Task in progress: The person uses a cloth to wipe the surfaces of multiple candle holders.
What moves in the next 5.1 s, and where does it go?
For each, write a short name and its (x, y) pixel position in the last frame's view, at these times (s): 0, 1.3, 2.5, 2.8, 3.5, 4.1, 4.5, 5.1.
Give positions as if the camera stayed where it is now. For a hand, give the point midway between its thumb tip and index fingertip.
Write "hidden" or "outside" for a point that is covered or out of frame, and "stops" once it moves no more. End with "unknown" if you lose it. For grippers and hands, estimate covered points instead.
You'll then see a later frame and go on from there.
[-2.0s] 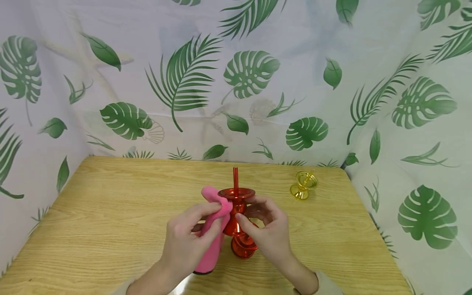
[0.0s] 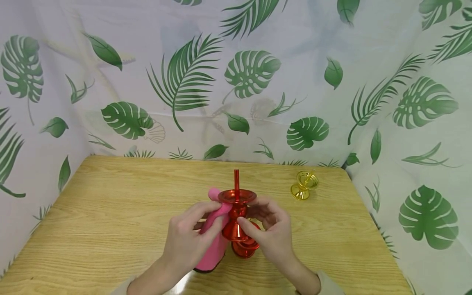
pink cloth: (215, 241) (210, 231) (188, 226) (187, 228) (190, 229) stops
red candle holder: (237, 213) (243, 201) (248, 166) (244, 173) (244, 178) stops
left hand: (232, 208) (221, 203) (194, 199) (194, 200) (197, 201) (196, 204) stops
right hand: (248, 204) (250, 185) (257, 161) (252, 168) (253, 172) (282, 181) (304, 192) (318, 182)

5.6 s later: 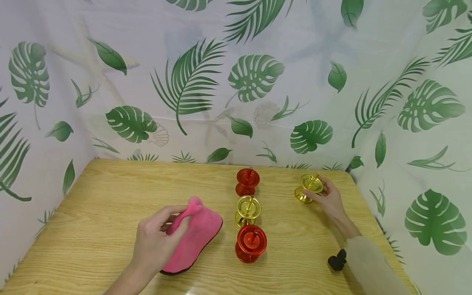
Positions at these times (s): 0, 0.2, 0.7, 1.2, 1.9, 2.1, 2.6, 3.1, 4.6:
pink cloth: (193, 236) (193, 238) (194, 235) (195, 234) (200, 230) (204, 229) (210, 230) (213, 231) (214, 231)
gold candle holder: (309, 188) (309, 189) (315, 190) (310, 194) (283, 205) (272, 211) (256, 222) (249, 224) (248, 228)
left hand: (202, 209) (201, 210) (202, 208) (203, 206) (208, 202) (212, 201) (222, 202) (230, 203) (242, 221)
right hand: (312, 180) (312, 180) (314, 180) (308, 184) (274, 197) (265, 203) (248, 213) (242, 211) (240, 218)

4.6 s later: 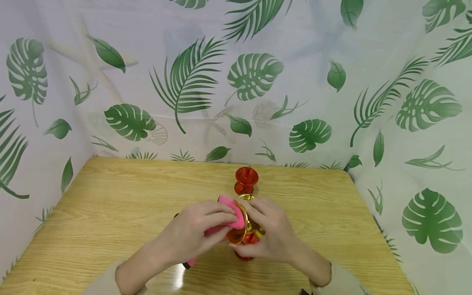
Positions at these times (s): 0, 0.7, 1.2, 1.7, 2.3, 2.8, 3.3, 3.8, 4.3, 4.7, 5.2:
pink cloth: (213, 229) (211, 237) (215, 229) (211, 242) (209, 240) (201, 234) (209, 238) (210, 240) (211, 242) (213, 245) (214, 233)
left hand: (241, 219) (230, 218) (242, 221) (243, 218) (232, 221) (219, 209) (231, 215) (236, 220) (238, 220) (240, 220) (234, 222)
right hand: (239, 217) (242, 216) (238, 216) (238, 216) (239, 218) (241, 214) (237, 210) (243, 207) (245, 209) (246, 206) (248, 208)

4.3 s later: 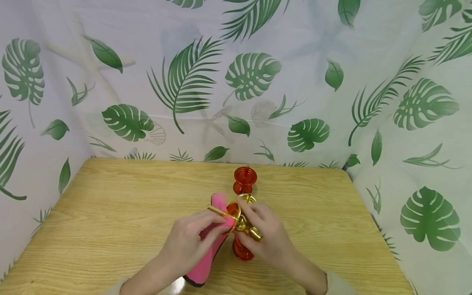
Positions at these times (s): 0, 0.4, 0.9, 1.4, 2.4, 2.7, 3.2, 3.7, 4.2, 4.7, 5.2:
left hand: (237, 219) (238, 220) (233, 222) (237, 221) (224, 212) (226, 213) (235, 219) (232, 224) (232, 220) (221, 209) (230, 218)

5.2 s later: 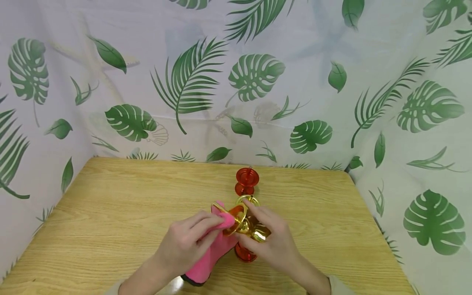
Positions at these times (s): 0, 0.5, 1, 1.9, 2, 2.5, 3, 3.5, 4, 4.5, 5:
pink cloth: (211, 246) (210, 242) (214, 245) (215, 246) (215, 246) (213, 242) (215, 246) (212, 242) (207, 251) (187, 236) (197, 235)
gold candle holder: (246, 225) (249, 216) (244, 215) (244, 215) (244, 215) (245, 217) (244, 215) (244, 217) (249, 212) (255, 218) (247, 231)
left hand: (233, 219) (223, 212) (233, 214) (238, 214) (237, 214) (232, 212) (236, 214) (231, 210) (225, 218) (204, 206) (217, 205)
right hand: (247, 211) (254, 200) (249, 201) (248, 206) (248, 206) (250, 207) (247, 207) (251, 205) (255, 200) (255, 211) (250, 223)

